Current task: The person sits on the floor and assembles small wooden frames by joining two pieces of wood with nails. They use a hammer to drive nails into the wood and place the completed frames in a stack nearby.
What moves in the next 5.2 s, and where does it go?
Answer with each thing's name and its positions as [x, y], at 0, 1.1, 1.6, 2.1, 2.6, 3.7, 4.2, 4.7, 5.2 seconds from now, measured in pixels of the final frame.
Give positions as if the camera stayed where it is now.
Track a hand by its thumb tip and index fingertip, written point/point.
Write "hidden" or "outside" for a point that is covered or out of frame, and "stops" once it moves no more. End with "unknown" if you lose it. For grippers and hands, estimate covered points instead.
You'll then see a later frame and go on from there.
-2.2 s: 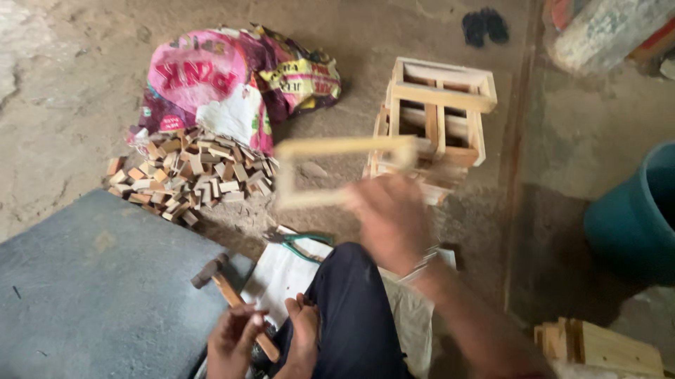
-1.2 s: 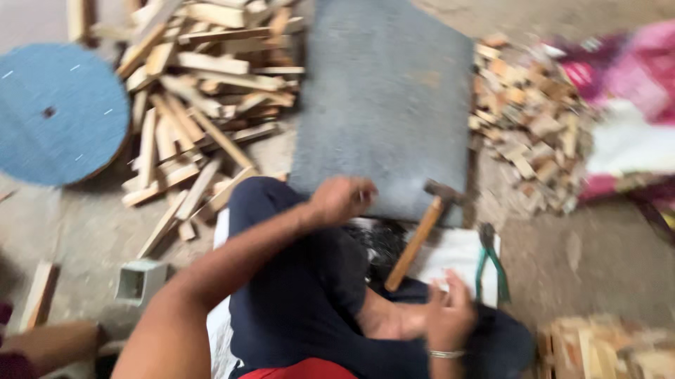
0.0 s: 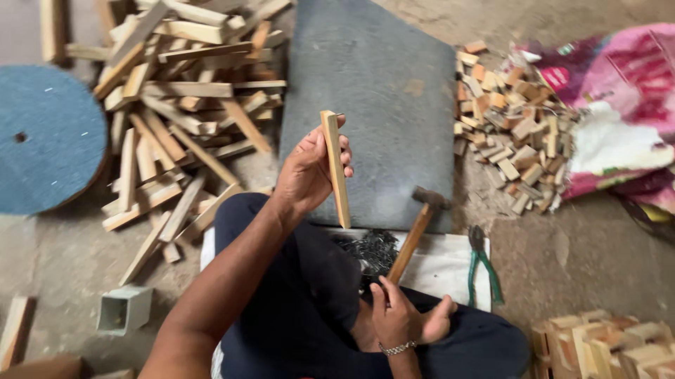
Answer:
long pale wooden strip: [335, 168] [339, 177] [340, 169] [335, 169] [336, 177] [348, 176] stops
small orange-sided wooden block: hidden [503, 188] [450, 220] [413, 225] [380, 209] [370, 209] stops
left hand: [319, 135]/[341, 118] [363, 193]/[368, 179] [365, 177]/[367, 164] [364, 175]/[369, 161] [366, 200]/[368, 188] [370, 204]/[382, 189] stops
right hand: [375, 285]/[383, 277] [513, 193]/[498, 193] [468, 236]/[453, 222] [416, 235]/[429, 221] [374, 212]/[384, 200] [379, 209]/[383, 190] stops

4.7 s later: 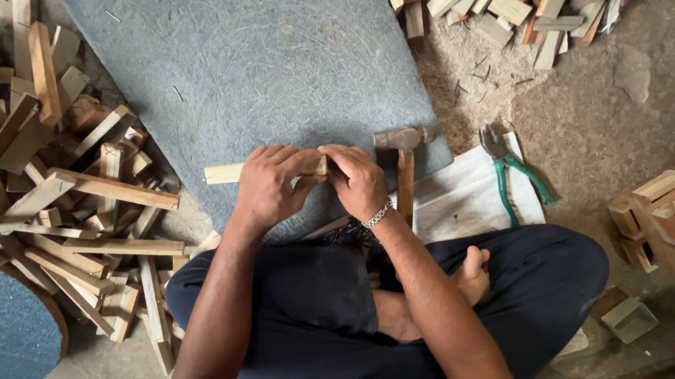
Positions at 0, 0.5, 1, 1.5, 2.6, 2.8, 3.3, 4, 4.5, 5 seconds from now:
hammer with wooden handle: [405, 189] [405, 189] [405, 189] [412, 181] [521, 353] [524, 256] [375, 188] [395, 182] [407, 192] [410, 186]
long pale wooden strip: [266, 169] [265, 169] [263, 169] [264, 159] [276, 148] [273, 149] [274, 147] [275, 146] [269, 228] [322, 200]
small orange-sided wooden block: [322, 177] [320, 176] hidden hidden hidden hidden hidden hidden [302, 222] [277, 147]
left hand: [316, 179]/[316, 157] [316, 179]/[318, 155] [321, 173]/[319, 156] [321, 167]/[318, 151] [321, 153]/[306, 110] [322, 158]/[290, 99] [326, 158]/[289, 93] [325, 155]/[289, 91] [286, 246]/[277, 212] [283, 183]/[274, 149]
right hand: [331, 166]/[323, 145] [332, 166]/[323, 145] [332, 165]/[324, 141] [389, 194]/[402, 180] [381, 295]/[408, 241] [346, 244]/[370, 204] [351, 236]/[375, 205] [363, 226]/[378, 199] [392, 193]/[399, 186] [346, 219]/[354, 196]

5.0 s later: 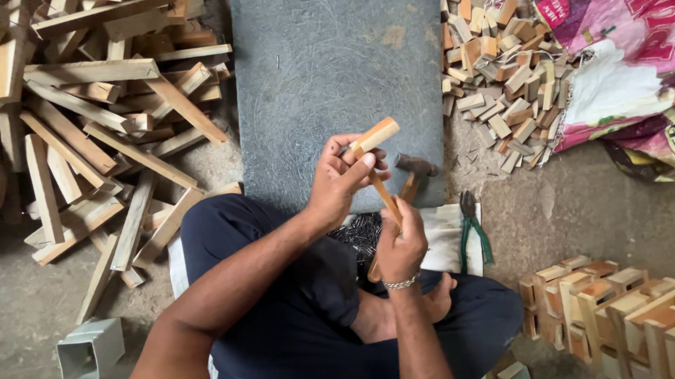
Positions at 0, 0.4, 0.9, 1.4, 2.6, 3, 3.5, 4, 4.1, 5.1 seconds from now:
hammer with wooden handle: [401, 211] [401, 211] [401, 211] [401, 211] [401, 211] [401, 211] [401, 211] [401, 211] [401, 211] [420, 228]
long pale wooden strip: [380, 187] [376, 196] [358, 160] [364, 150] [343, 163] [348, 162] [350, 163] [354, 164] [354, 163] [336, 154]
small brown wooden block: hidden hidden [526, 122] [521, 148] [388, 189] [383, 186] [382, 187] [379, 188] [379, 187] hidden
left hand: [373, 160]/[365, 137] [374, 208]/[390, 191] [364, 168]/[372, 159] [370, 162]/[377, 147] [382, 187]/[391, 171] [387, 187]/[390, 169] [386, 186]/[388, 168] [390, 185]/[391, 167] [390, 185]/[391, 167] [375, 174]/[385, 123]
right hand: [382, 211]/[397, 195] [391, 208]/[379, 210] [519, 130]/[518, 117] [519, 157]/[533, 141] [380, 187]/[393, 170] [380, 185]/[387, 167] [383, 185]/[389, 165] [382, 184]/[389, 165] [382, 184]/[389, 165] [409, 238]/[408, 236]

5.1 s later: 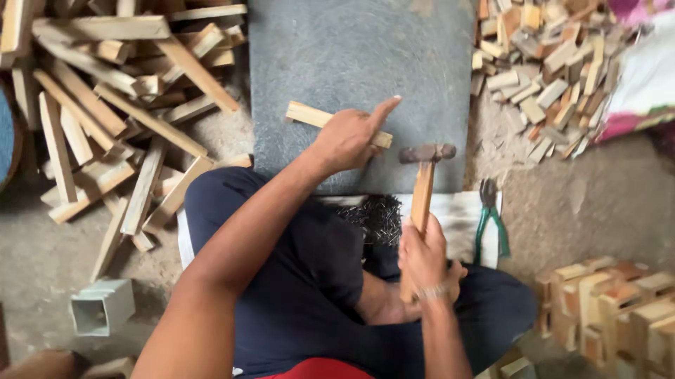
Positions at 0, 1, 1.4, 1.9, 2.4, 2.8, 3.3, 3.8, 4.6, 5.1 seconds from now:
hammer with wooden handle: [421, 211] [421, 204] [413, 201] [427, 198] stops
long pale wooden strip: [339, 125] [340, 121] [349, 99] [342, 133] [339, 134] [334, 135] [333, 138] [328, 139] [340, 135] [347, 134]
small orange-sided wooden block: hidden [294, 111] hidden hidden hidden hidden hidden hidden [383, 160] [389, 156]
small brown wooden block: hidden [372, 150] [363, 87] hidden hidden hidden hidden hidden hidden [298, 131]
left hand: [378, 150]/[392, 95] [375, 151]/[389, 87] [360, 116]/[341, 67] [327, 119]/[304, 97] [386, 167]/[403, 128] [392, 163]/[400, 142] [391, 165]/[397, 143] [389, 163]/[399, 142] [390, 165]/[406, 129] [374, 226]/[375, 223]
right hand: [406, 219]/[406, 217] [397, 220]/[401, 218] [398, 204]/[409, 200] [379, 166]/[398, 149] [384, 162]/[395, 142] [387, 161]/[394, 141] [386, 161]/[395, 140] [386, 160]/[395, 143] [399, 192]/[424, 171] [403, 221]/[441, 204]

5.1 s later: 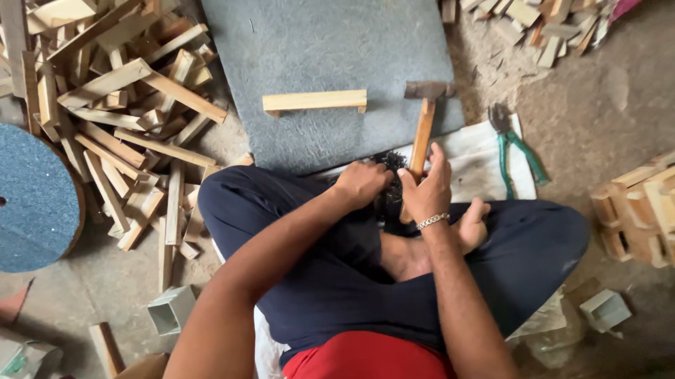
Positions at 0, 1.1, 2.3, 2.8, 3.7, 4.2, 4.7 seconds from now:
hammer with wooden handle: [421, 142] [421, 142] [418, 140] [421, 139] [405, 127] [408, 139] [413, 143]
small metal nail: hidden [383, 162] [361, 89] [362, 86] hidden hidden hidden
left hand: [379, 184]/[381, 181] [376, 165]/[380, 162] [354, 89]/[362, 83] [357, 90]/[365, 82] [359, 96]/[339, 35] [356, 99]/[340, 38] [344, 93]/[339, 82]
right hand: [400, 171]/[435, 143] [397, 168]/[430, 143] [395, 164]/[431, 137] [407, 156]/[419, 140] [388, 170]/[419, 135] [394, 184]/[423, 149] [396, 185]/[424, 151]

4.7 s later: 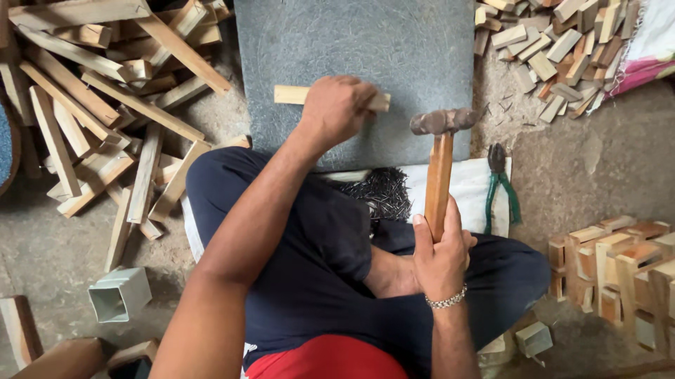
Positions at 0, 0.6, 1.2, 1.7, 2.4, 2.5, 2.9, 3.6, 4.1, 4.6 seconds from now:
hammer with wooden handle: [439, 179] [419, 138] [417, 138] [426, 144] [420, 159] [426, 157] [438, 151] [439, 147] [445, 154] [419, 159]
long pale wooden strip: [332, 98] [332, 87] [332, 87] [333, 88] [359, 110] [384, 111] [378, 104] [375, 113] stops
small orange-sided wooden block: hidden hidden hidden hidden [378, 94] [355, 97] [326, 93] [333, 99] stops
small brown wooden block: hidden [279, 98] [278, 97] [277, 97] [374, 128] [419, 124] [427, 110] [419, 118] stops
long orange-brown wooden strip: [182, 53] [182, 53] [182, 53] [182, 53] [182, 53] [182, 53] [182, 53] [185, 48] [256, 115] [259, 114]
left hand: [373, 110]/[372, 98] [369, 101]/[368, 88] [366, 100]/[366, 87] [364, 97]/[361, 87] [362, 121]/[360, 93] [349, 107]/[348, 85] [330, 112]/[325, 97] [235, 80]/[233, 77] [216, 103]/[216, 70] [221, 77]/[252, 59]
right hand: [416, 217]/[448, 189] [406, 180]/[438, 147] [409, 178]/[436, 154] [393, 172]/[424, 150] [408, 167]/[410, 170] [411, 164]/[415, 166] [420, 162]/[440, 154] [421, 159]/[441, 147] [430, 165]/[455, 153] [364, 134]/[365, 109]

